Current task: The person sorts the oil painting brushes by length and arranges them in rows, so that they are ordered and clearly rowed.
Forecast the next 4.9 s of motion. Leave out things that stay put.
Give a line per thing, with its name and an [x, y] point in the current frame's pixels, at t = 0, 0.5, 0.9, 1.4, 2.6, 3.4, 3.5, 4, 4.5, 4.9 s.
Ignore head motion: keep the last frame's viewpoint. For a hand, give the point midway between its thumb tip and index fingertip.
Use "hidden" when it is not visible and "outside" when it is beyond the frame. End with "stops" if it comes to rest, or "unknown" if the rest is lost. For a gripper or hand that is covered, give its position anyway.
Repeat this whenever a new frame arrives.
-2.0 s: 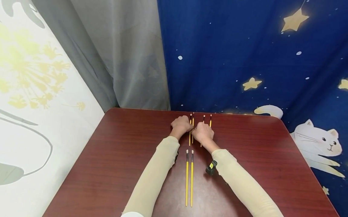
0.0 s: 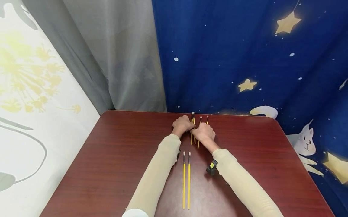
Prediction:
short yellow paintbrush: [207, 131] [207, 131] [207, 131] [207, 131] [207, 132] [202, 131] stops
left hand: [188, 128] [187, 128] [186, 129] [191, 126] [197, 130] [193, 126] stops
right hand: [192, 132] [192, 134] [192, 134] [200, 128] [205, 134] [200, 133] stops

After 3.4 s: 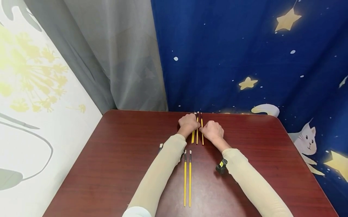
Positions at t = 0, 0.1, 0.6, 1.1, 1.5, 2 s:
left hand: [194, 125] [193, 125] [194, 125] [194, 125] [194, 125] [190, 117]

